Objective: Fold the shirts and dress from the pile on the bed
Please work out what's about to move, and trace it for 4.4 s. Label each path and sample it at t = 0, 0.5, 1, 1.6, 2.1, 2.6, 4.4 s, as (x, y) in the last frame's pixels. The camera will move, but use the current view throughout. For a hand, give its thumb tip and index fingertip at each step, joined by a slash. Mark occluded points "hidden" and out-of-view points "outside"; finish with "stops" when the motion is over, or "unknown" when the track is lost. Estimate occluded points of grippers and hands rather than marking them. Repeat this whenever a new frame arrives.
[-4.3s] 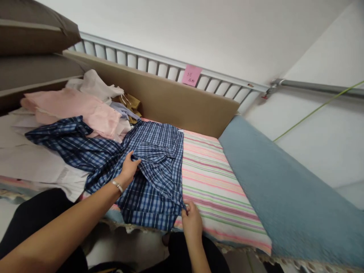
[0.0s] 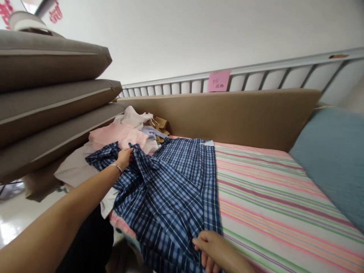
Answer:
blue plaid shirt: (169, 196) (172, 195) (185, 189) (189, 187) (187, 188) (174, 192) (149, 186)
left hand: (134, 147)/(133, 150) (166, 127)/(167, 127) (201, 130)/(199, 132) (205, 138)/(205, 138) (211, 149)/(210, 148) (204, 272)/(216, 241) (105, 178)/(108, 182)
right hand: (195, 237)/(195, 250) (198, 207)/(193, 206) (200, 211)/(204, 201) (207, 220)/(217, 209) (206, 218)/(217, 208) (217, 211)/(218, 202) (193, 198)/(197, 198)

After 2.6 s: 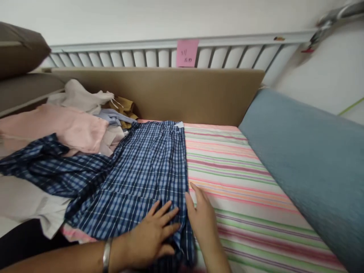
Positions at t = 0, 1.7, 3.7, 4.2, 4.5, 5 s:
blue plaid shirt: (143, 184) (111, 186) (149, 168) (151, 168) (146, 171) (141, 189)
left hand: (175, 256)/(185, 222) (41, 190)/(51, 193) unknown
right hand: (186, 194)/(187, 183) (162, 188)/(168, 185) (143, 129)/(146, 130) (163, 133)/(165, 134) (164, 136)/(166, 136) (140, 249)/(150, 212)

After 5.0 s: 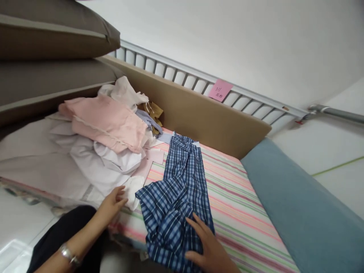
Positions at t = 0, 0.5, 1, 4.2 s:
blue plaid shirt: (181, 197) (184, 209) (187, 210) (181, 194)
left hand: (130, 196)/(128, 187) (144, 206)/(139, 200) (143, 228)/(151, 221) (163, 216)/(164, 219)
right hand: (190, 250)/(189, 219) (199, 244)/(194, 228) (260, 233)/(259, 227) (213, 192)/(215, 187)

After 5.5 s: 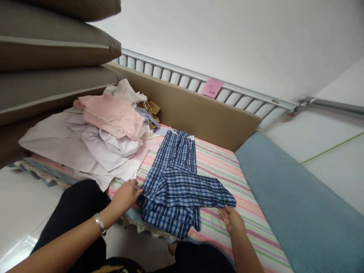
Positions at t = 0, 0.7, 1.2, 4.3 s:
blue plaid shirt: (174, 184) (175, 182) (170, 172) (171, 171)
left hand: (144, 188)/(140, 186) (157, 186)/(160, 176) (156, 187)/(160, 176) (155, 189)/(152, 193)
right hand: (223, 201)/(229, 204) (236, 182)/(238, 188) (176, 136)/(177, 134) (190, 164)/(190, 164)

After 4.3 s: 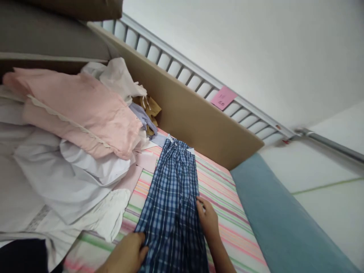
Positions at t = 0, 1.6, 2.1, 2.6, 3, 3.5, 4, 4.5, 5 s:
blue plaid shirt: (173, 210) (165, 213) (167, 214) (167, 213) (168, 215) (166, 199) (166, 199) (162, 193) (157, 192)
left hand: (149, 245)/(145, 252) (139, 250)/(136, 239) (137, 252)/(136, 244) (161, 250)/(165, 222) (162, 264)/(166, 229) (136, 232)/(140, 212) (166, 178)/(170, 167) (175, 148)/(170, 142) (173, 144)/(172, 142)
right hand: (199, 201)/(196, 197) (188, 183)/(187, 187) (192, 184)/(191, 187) (165, 187)/(169, 177) (165, 189)/(169, 179) (227, 234)/(219, 229) (210, 193)/(209, 193) (197, 159)/(196, 160) (191, 152)/(191, 152)

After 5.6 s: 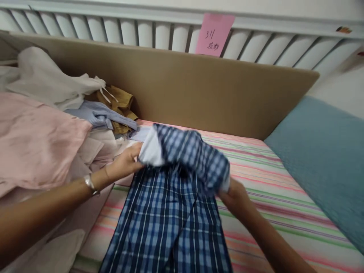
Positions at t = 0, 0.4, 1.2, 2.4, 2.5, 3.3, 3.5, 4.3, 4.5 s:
blue plaid shirt: (171, 209) (172, 230) (171, 251) (171, 234) (171, 236) (170, 253) (172, 222) (172, 222) (170, 212)
right hand: (208, 183)/(206, 177) (207, 205)/(198, 201) unknown

